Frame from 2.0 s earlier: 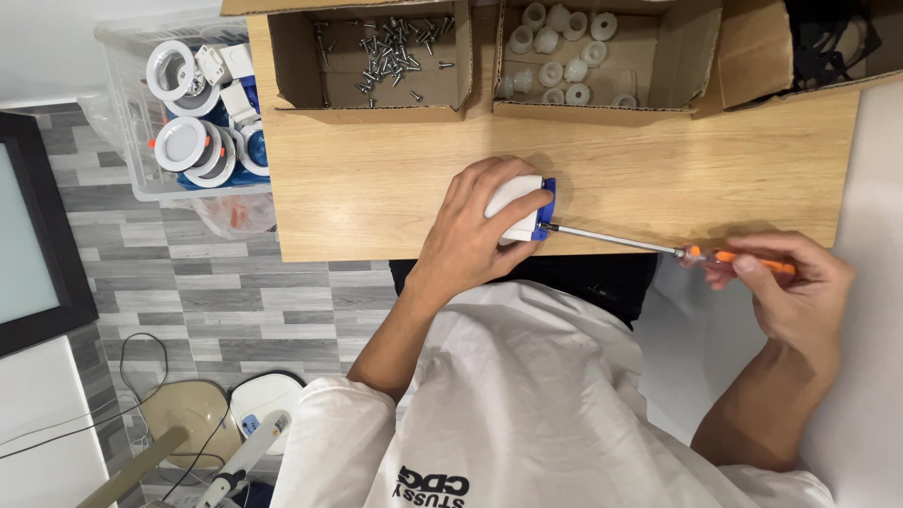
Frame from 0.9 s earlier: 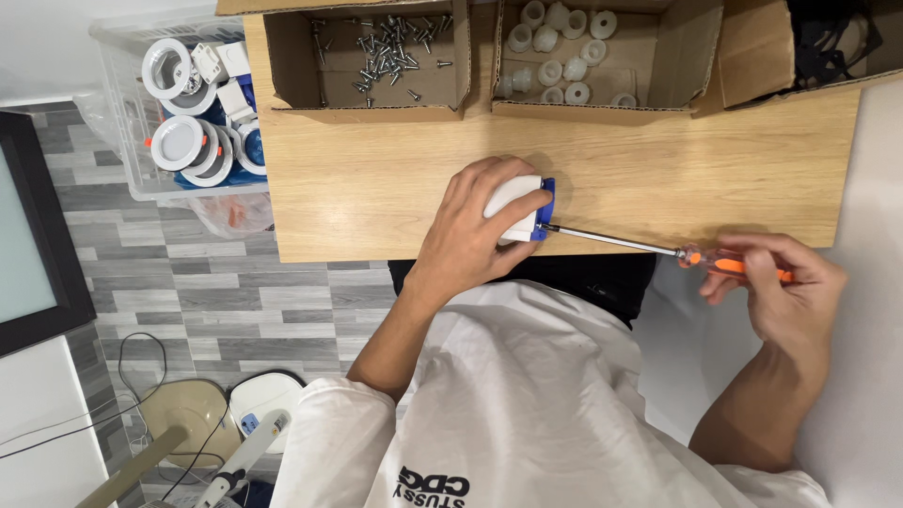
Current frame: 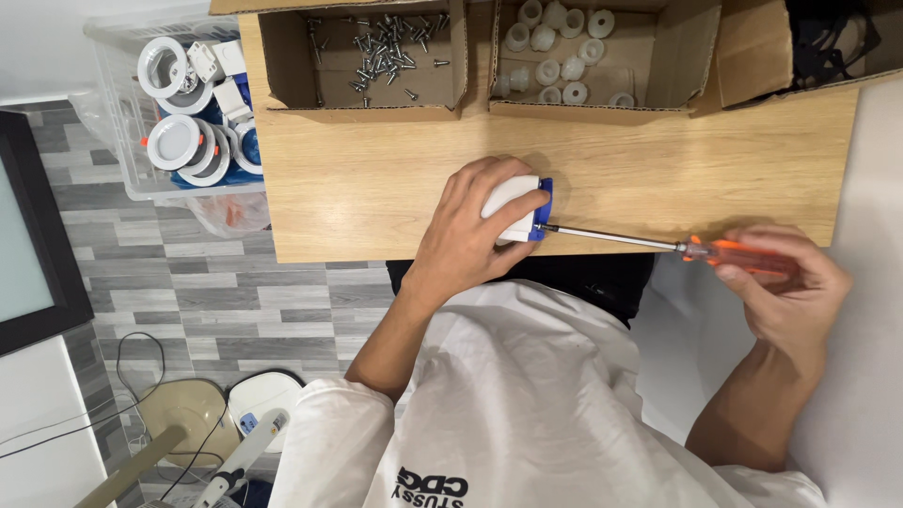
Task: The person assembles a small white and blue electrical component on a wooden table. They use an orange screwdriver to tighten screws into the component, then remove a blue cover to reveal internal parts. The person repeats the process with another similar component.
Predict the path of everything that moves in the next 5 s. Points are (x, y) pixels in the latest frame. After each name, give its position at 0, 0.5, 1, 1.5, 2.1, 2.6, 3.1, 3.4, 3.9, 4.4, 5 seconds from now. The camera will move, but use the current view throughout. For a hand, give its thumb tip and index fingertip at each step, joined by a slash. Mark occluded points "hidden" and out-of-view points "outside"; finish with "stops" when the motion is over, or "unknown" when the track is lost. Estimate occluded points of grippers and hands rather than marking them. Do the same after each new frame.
orange-handled screwdriver: (697, 250) (699, 252) (699, 255) (698, 253) (700, 254) (713, 251) (713, 254) (713, 257) (734, 234) (739, 241) (722, 249)
small metal screw: (539, 227) (539, 226) (539, 226) (539, 227) (541, 225) (544, 238) (452, 163) hidden hidden hidden hidden
left hand: (537, 226)/(543, 196) (534, 226)/(543, 196) (536, 226)/(543, 196) (536, 225)/(543, 195) (535, 227)/(542, 196) (544, 249)/(544, 233) (446, 162)/(443, 170) (414, 91)/(370, 110) (548, 229)/(530, 168) (555, 233)/(532, 203) (536, 222)/(549, 212)
right hand: (718, 266)/(747, 238) (726, 269)/(749, 246) (726, 265)/(735, 247) (737, 251)/(731, 239) (735, 267)/(736, 246) (746, 267)/(758, 248) (754, 270)/(762, 251) (754, 274)/(760, 253) (780, 258)/(782, 237) (796, 258)/(794, 241) (782, 265)/(779, 247)

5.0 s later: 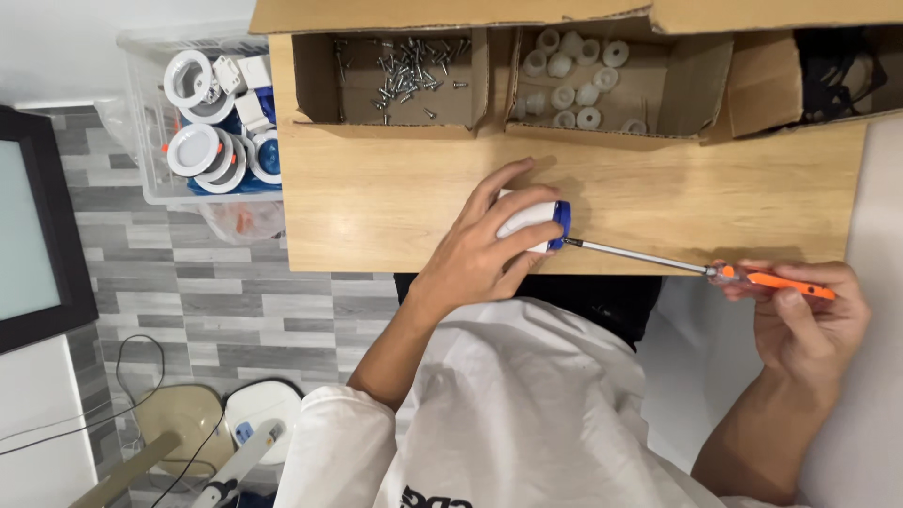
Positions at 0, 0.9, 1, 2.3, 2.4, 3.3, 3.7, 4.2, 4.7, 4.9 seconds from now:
orange-handled screwdriver: (727, 274) (711, 280) (711, 280) (700, 286) stops
right hand: (786, 292)/(783, 274) (771, 293)/(765, 275) (771, 292)/(765, 276) (749, 292)/(735, 277) (735, 304)/(738, 282) (738, 322)/(749, 266) (735, 294)/(744, 277) (744, 286)/(737, 276) (740, 284)/(730, 269) (731, 302)/(743, 275)

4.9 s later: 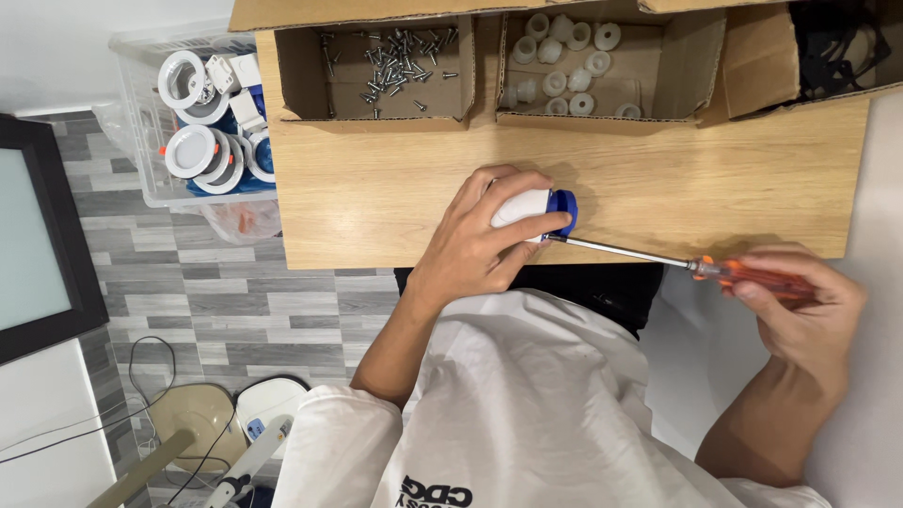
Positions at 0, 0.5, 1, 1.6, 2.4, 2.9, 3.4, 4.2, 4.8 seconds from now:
orange-handled screwdriver: (708, 268) (706, 269) (703, 271) (703, 273) (712, 266) (710, 266) (709, 265) (727, 274) (756, 255)
small metal screw: (546, 237) (547, 238) (545, 239) (545, 239) (546, 237) (546, 237) (546, 237) (550, 236) (522, 219)
left hand: (537, 227)/(565, 220) (536, 229)/(566, 220) (538, 227)/(565, 221) (551, 234)/(567, 220) (540, 235)/(566, 219) (541, 235)/(566, 218) (541, 232)/(565, 218) (548, 234)/(564, 224) (514, 220)/(517, 220)
right hand: (737, 286)/(749, 258) (743, 273)/(747, 251) (742, 265)/(738, 252) (748, 259)/(741, 248) (743, 273)/(756, 258) (752, 264)/(751, 254) (749, 267)/(746, 244) (739, 299)/(771, 289) (771, 286)/(808, 285)

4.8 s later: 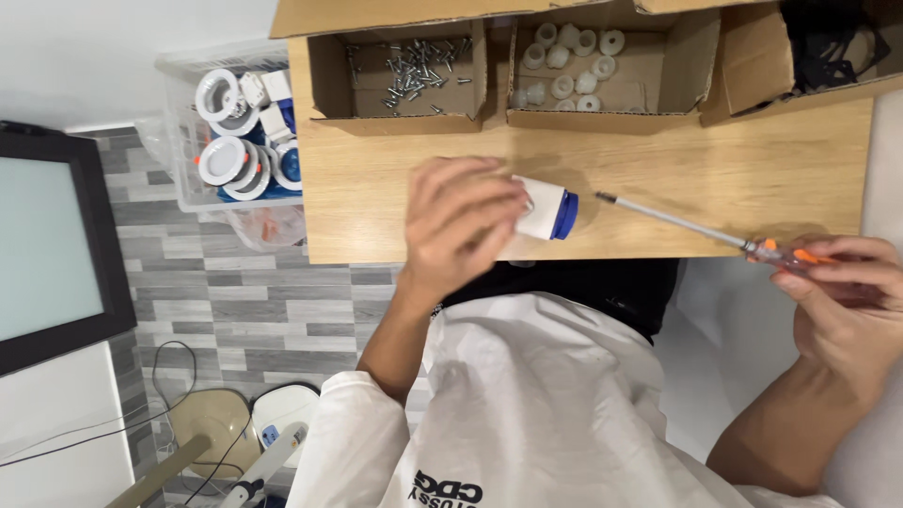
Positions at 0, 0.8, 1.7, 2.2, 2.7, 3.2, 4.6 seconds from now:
orange-handled screwdriver: (763, 250) (751, 216) (840, 240) (761, 251) (739, 254) (730, 255) (722, 261)
blue socket cover with black core: (566, 216) (566, 216) (570, 209) (579, 204) stops
left hand: (520, 206)/(523, 205) (496, 144)/(477, 140) (585, 242)/(559, 199) (581, 234)/(579, 200) (570, 229)/(580, 201) (567, 228)/(586, 203) (564, 228)/(587, 205)
right hand: (780, 280)/(817, 278) (775, 244)/(810, 231) (900, 265)/(895, 239) (829, 262)/(826, 250) (808, 267)/(811, 254) (797, 239)/(791, 268) (770, 262)/(762, 252)

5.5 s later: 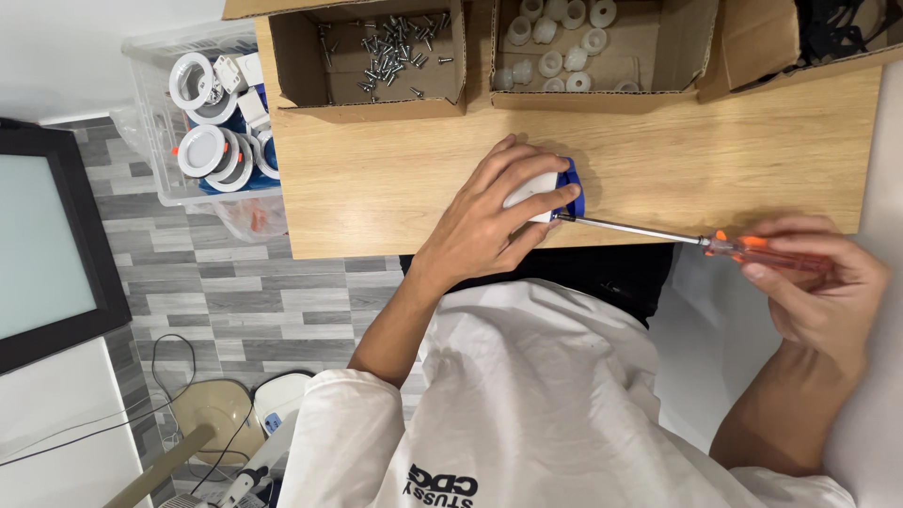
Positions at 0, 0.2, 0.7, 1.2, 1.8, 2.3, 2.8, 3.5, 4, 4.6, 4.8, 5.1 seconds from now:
orange-handled screwdriver: (720, 244) (716, 248) (718, 248) (720, 250) (721, 246) (721, 246) (718, 250) (739, 262) (761, 252) (737, 195) (731, 183) (713, 173)
small metal screw: (556, 216) (555, 215) (557, 215) (556, 216) (556, 220) (556, 220) (555, 220) (555, 219) (547, 221) (389, 54) hidden hidden
left hand: (550, 215)/(574, 193) (551, 215)/(576, 192) (551, 214)/(575, 193) (550, 214)/(574, 192) (561, 220)/(574, 192) (557, 220)/(572, 192) (550, 219)/(570, 195) (553, 217)/(565, 201) (547, 219)/(543, 215) (396, 55)/(387, 61) (390, 39)/(370, 66) (570, 205)/(544, 163)
right hand: (745, 268)/(777, 245) (780, 235)/(749, 234) (735, 272)/(764, 245) (741, 273)/(767, 249) (750, 262)/(775, 238) (758, 255)/(771, 231) (748, 255)/(762, 230) (762, 290)/(790, 279) (786, 275)/(823, 269) (752, 212)/(779, 198) (743, 203)/(771, 187) (734, 188)/(743, 183)

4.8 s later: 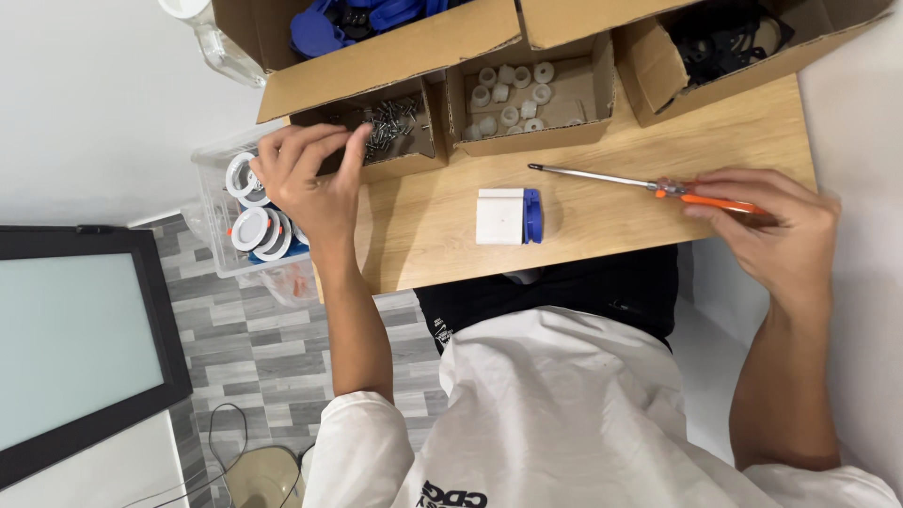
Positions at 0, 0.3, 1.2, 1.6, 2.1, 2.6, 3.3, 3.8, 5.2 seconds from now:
orange-handled screwdriver: (669, 189) (653, 182) stops
white plastic socket housing: (499, 216) (499, 216) (497, 218) (453, 212) (422, 214) stops
blue socket cover with black core: (532, 216) (532, 216) (525, 215) (521, 213) (530, 216) (543, 214) (541, 228) (532, 221) (513, 213)
black rubber gasket: hidden hidden hidden (516, 224) (524, 227) (537, 234) (641, 154) hidden hidden
left hand: (367, 120)/(353, 140) (517, 221)/(490, 191) (503, 204)/(509, 188) (441, 198)/(454, 184) (495, 221)/(496, 203) (518, 217)/(524, 214) (599, 170)/(603, 162) (732, 43)/(678, 38) (521, 232)/(498, 180)
right hand: (683, 204)/(700, 187) (672, 192)/(677, 187) (510, 256)/(506, 195) (510, 257)/(509, 192) (521, 265)/(522, 196) (533, 262)/(544, 186) (519, 259)/(532, 193) (527, 261)/(538, 190) (529, 225)/(533, 176)

